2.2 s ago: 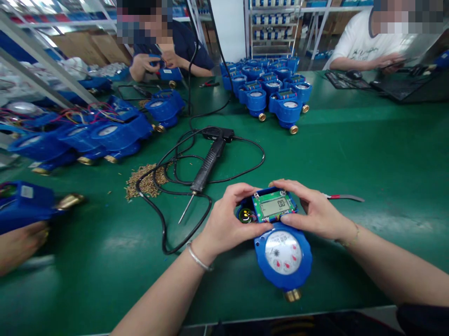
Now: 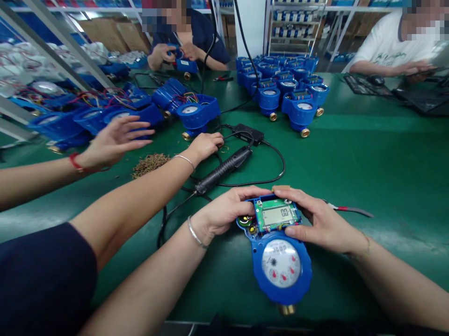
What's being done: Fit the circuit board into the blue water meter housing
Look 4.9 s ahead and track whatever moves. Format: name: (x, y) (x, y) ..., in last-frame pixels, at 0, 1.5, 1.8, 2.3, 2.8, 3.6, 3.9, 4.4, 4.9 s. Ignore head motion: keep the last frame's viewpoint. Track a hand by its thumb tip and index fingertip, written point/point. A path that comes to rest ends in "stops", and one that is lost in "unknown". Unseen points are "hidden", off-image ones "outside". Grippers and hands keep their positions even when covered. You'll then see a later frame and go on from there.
blue water meter housing: (278, 250) (273, 238) (272, 238) (272, 238) (273, 238) (275, 243) (275, 244) (275, 244) (272, 238)
left hand: (262, 215)/(274, 196) (267, 217)/(271, 196) (267, 219)/(270, 196) (267, 219)/(266, 196) (267, 213)/(263, 198) (271, 216)/(262, 202) (270, 218)/(262, 201) (270, 218)/(263, 200) (267, 221)/(259, 205)
right hand: (285, 235)/(274, 193) (290, 228)/(291, 215) (284, 227)/(284, 226) (282, 227)/(285, 217) (286, 232)/(293, 189) (292, 222)/(272, 194) (291, 230)/(285, 222) (288, 225)/(281, 227) (292, 245)/(285, 193)

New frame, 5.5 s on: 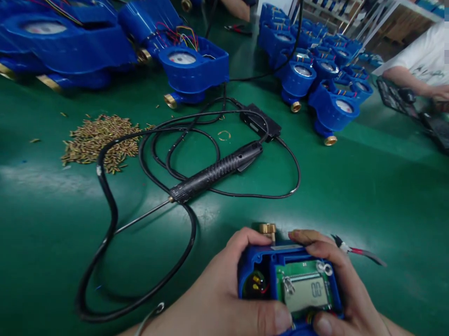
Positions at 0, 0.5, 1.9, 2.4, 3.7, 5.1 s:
blue water meter housing: (291, 313) outside (295, 278) (293, 308) outside outside
green circuit board with LCD: (304, 291) (311, 282) (306, 278) (306, 293) (322, 290) (314, 289)
left hand: (294, 322)/(274, 253) (299, 305)/(278, 251) (281, 254)/(284, 244) (291, 298)/(275, 254) outside/(304, 251) outside/(305, 256)
right hand: outside/(314, 258) (364, 293)/(318, 234) (332, 275)/(303, 242) (335, 290)/(303, 246) (354, 324)/(338, 260) (342, 325)/(334, 262)

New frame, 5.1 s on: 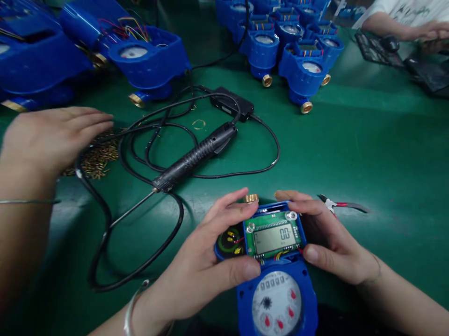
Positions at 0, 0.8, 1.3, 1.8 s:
blue water meter housing: (271, 275) (272, 285) (276, 290) (261, 295)
green circuit board with LCD: (274, 237) (276, 245) (278, 246) (270, 264)
left hand: (260, 274)/(261, 212) (260, 257)/(238, 204) (261, 254)/(233, 212) (254, 295)/(227, 230)
right hand: (303, 261)/(291, 213) (306, 274)/(291, 219) (316, 237)/(294, 218) (278, 199)/(262, 183)

